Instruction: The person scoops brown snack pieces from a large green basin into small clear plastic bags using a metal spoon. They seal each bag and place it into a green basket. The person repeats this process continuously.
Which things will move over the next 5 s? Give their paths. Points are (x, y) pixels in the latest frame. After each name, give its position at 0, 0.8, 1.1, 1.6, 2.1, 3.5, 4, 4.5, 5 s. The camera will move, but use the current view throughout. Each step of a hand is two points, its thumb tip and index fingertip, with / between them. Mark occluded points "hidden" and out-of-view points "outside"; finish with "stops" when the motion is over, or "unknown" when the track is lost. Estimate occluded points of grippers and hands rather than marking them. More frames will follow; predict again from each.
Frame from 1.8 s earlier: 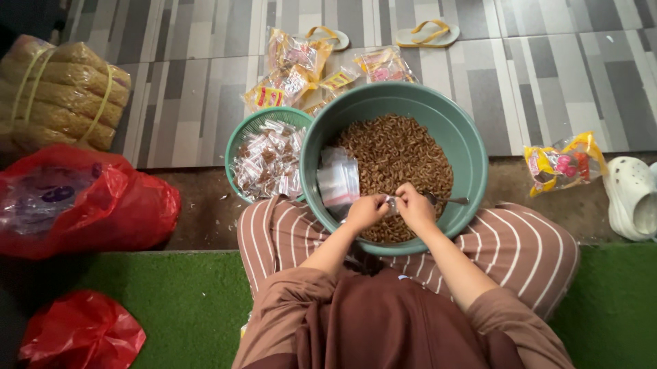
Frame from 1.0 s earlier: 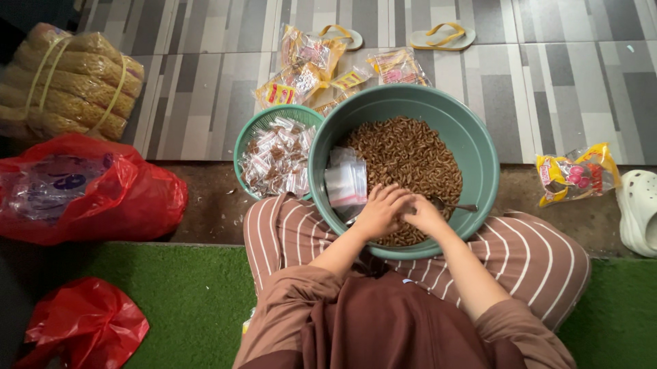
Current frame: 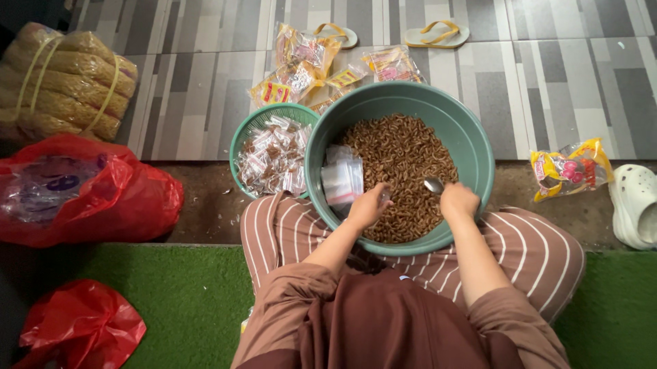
metal spoon: (439, 188) (410, 200) (409, 194) (408, 200) (405, 208) (442, 194) (441, 187) (456, 201) (456, 201)
small clear plastic bag: (384, 200) (366, 187) (367, 188) (374, 196) (391, 207) (372, 188) (383, 194) (386, 194) (403, 185)
left hand: (392, 203)/(389, 186) (378, 191)/(365, 174) (376, 193)/(363, 174) (373, 203)/(374, 184) (387, 216)/(397, 196) (386, 197)/(375, 170) (394, 208)/(387, 176) (396, 210)/(381, 171) (383, 188)/(392, 183)
right hand: (447, 197)/(450, 193) (421, 203)/(411, 198) (424, 202)/(412, 195) (426, 207)/(413, 199) (416, 212)/(408, 207) (458, 196)/(452, 196) (447, 193)/(445, 188) (397, 198)/(394, 196) (418, 183)/(415, 182)

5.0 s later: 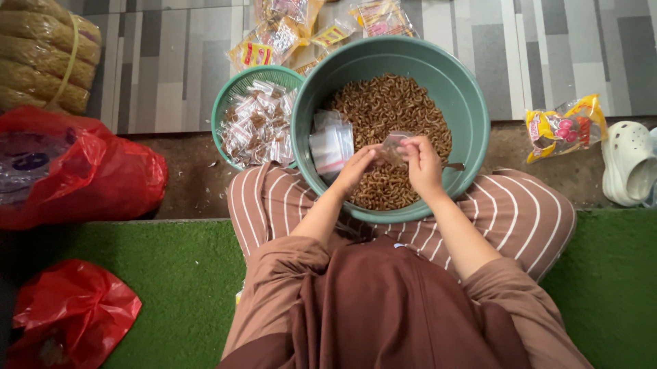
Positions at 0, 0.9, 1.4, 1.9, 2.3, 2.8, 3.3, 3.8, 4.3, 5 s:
small clear plastic bag: (394, 149) (385, 162) (386, 163) (388, 159) (384, 148) (385, 156) (384, 156) (384, 162) (382, 169) (382, 168)
left hand: (373, 153)/(382, 147) (381, 163)/(386, 158) (383, 164)/(382, 164) (383, 171)/(386, 164) (378, 162)/(382, 160) (378, 160)/(381, 161) (381, 165)/(378, 160) (381, 168)/(385, 165) (372, 157)/(382, 164) (382, 167)/(382, 168)
right hand: (409, 146)/(406, 145) (396, 160)/(392, 158) (396, 157)/(393, 155) (398, 155)/(395, 152) (390, 167)/(390, 163) (392, 167)/(391, 159) (386, 167)/(383, 167) (391, 162)/(386, 167) (393, 161)/(387, 169) (387, 166)/(384, 169)

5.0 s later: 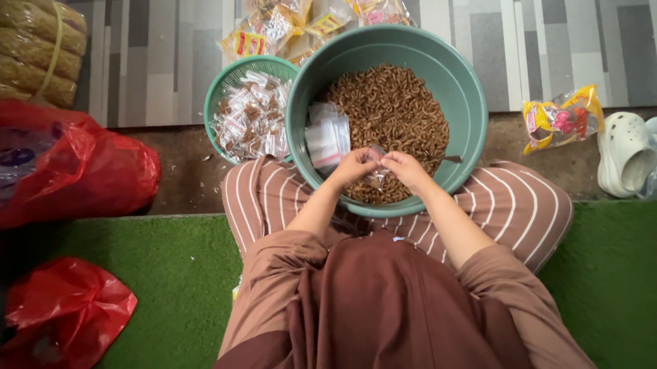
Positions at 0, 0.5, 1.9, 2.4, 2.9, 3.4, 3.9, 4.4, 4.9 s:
metal spoon: (445, 158) (445, 158) (427, 149) (403, 156) (394, 160) (407, 150) (403, 151) (433, 154) (426, 149)
small clear plastic bag: (378, 164) (377, 170) (358, 131) (352, 128) (349, 129) (356, 140) (372, 153) (368, 149) (366, 143)
left hand: (378, 163)/(378, 163) (378, 161)/(383, 162) (341, 132)/(351, 125) (355, 144)/(349, 129) (345, 133)/(349, 135) (354, 141)/(352, 142) (368, 151)/(367, 134) (364, 147)/(361, 141) (356, 139)/(359, 138)
right hand: (383, 161)/(380, 164) (382, 161)/(383, 169) (442, 156)/(436, 155) (417, 167)/(411, 158) (405, 168)/(398, 161) (421, 160)/(413, 152) (423, 164)/(414, 153) (447, 159)/(443, 156) (425, 153)/(428, 144)

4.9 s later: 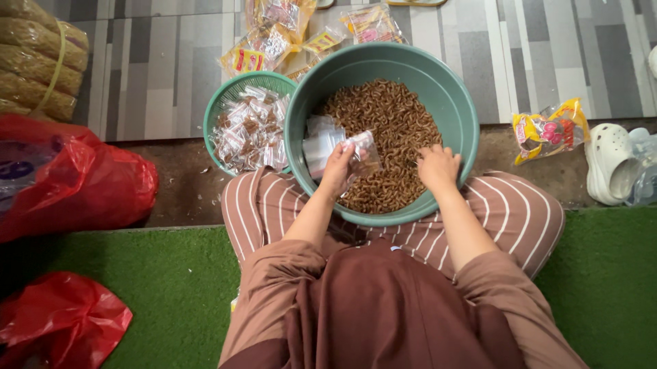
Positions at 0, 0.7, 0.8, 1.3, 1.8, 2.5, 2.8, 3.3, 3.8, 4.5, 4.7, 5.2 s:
metal spoon: (421, 157) (438, 174) (438, 174) (438, 174) (438, 174) (438, 174) (438, 174) (438, 174) (438, 174) (438, 174) (438, 174) hidden
small clear plastic bag: (362, 152) (377, 167) (377, 167) (379, 167) (375, 163) (376, 166) (372, 161) (287, 118) hidden hidden hidden hidden
small clear plastic bag: hidden hidden hidden hidden hidden hidden hidden hidden hidden (347, 162) (373, 167) (390, 160)
left hand: (352, 147)/(356, 147) (370, 161)/(371, 162) (371, 160)/(371, 162) (374, 164)/(373, 164) (376, 168)/(374, 169) (372, 159)/(371, 161) (365, 154)/(366, 157) (272, 119)/(272, 117) (345, 168)/(341, 155) (346, 163)/(341, 161) (368, 166)/(367, 158) (388, 168)/(386, 154)
right hand: (420, 162)/(423, 152) (388, 167)/(390, 158) (387, 167)/(388, 156) (384, 170)/(382, 154) (382, 174)/(378, 155) (384, 169)/(386, 141) (384, 167)/(387, 141) (390, 159)/(397, 138) (382, 180)/(381, 165) (390, 181)/(387, 164) (386, 175)/(396, 151) (396, 163)/(391, 163)

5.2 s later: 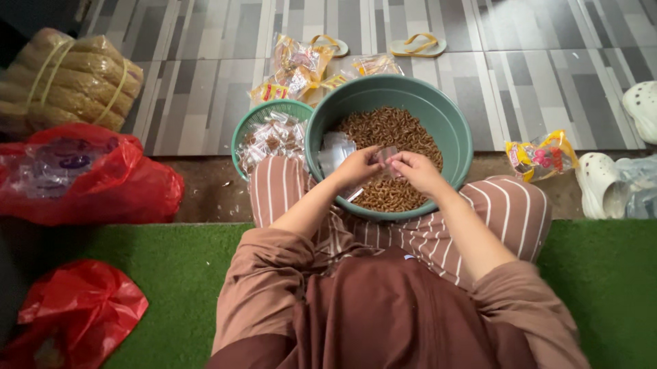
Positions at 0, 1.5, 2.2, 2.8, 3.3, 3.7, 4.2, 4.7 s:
metal spoon: hidden hidden hidden hidden (397, 152) (381, 164) (388, 166) (380, 160)
small clear plastic bag: (387, 160) (387, 118) (381, 127) (359, 104) (357, 104) (356, 101) (355, 102) (345, 93)
left hand: (384, 166)/(384, 156) (384, 124)/(382, 124) (380, 132)/(382, 108) (371, 109)/(360, 105) (374, 110)/(350, 90) (374, 106)/(350, 87) (370, 107)/(353, 92) (361, 98)/(343, 81)
right hand: (393, 163)/(388, 164) (396, 107)/(399, 109) (376, 139)/(373, 133) (413, 189)/(418, 189) (409, 153)/(400, 150) (388, 165)/(380, 162) (395, 167)/(389, 164) (393, 161)/(385, 160)

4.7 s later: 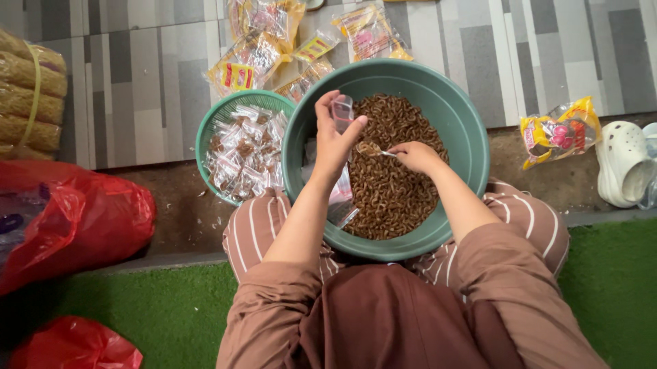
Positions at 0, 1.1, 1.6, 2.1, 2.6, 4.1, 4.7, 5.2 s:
metal spoon: (384, 153) (395, 134) (388, 110) (382, 140) (386, 133) (409, 148) (424, 166) (424, 166)
small clear plastic bag: (342, 112) (378, 140) (354, 120) (338, 114) (343, 118) (373, 133) (371, 136) (376, 138)
left hand: (362, 119)/(337, 93) (383, 152)/(375, 123) (365, 127)/(350, 110) (354, 116)/(334, 99) (361, 124)/(336, 105) (386, 147)/(370, 122) stops
right hand: (399, 157)/(390, 154) (419, 137)/(401, 133) (411, 120)/(399, 110) (399, 150)/(390, 141) (403, 138)/(393, 129) (417, 153)/(412, 145) (461, 113)/(467, 86) (420, 129)/(425, 95)

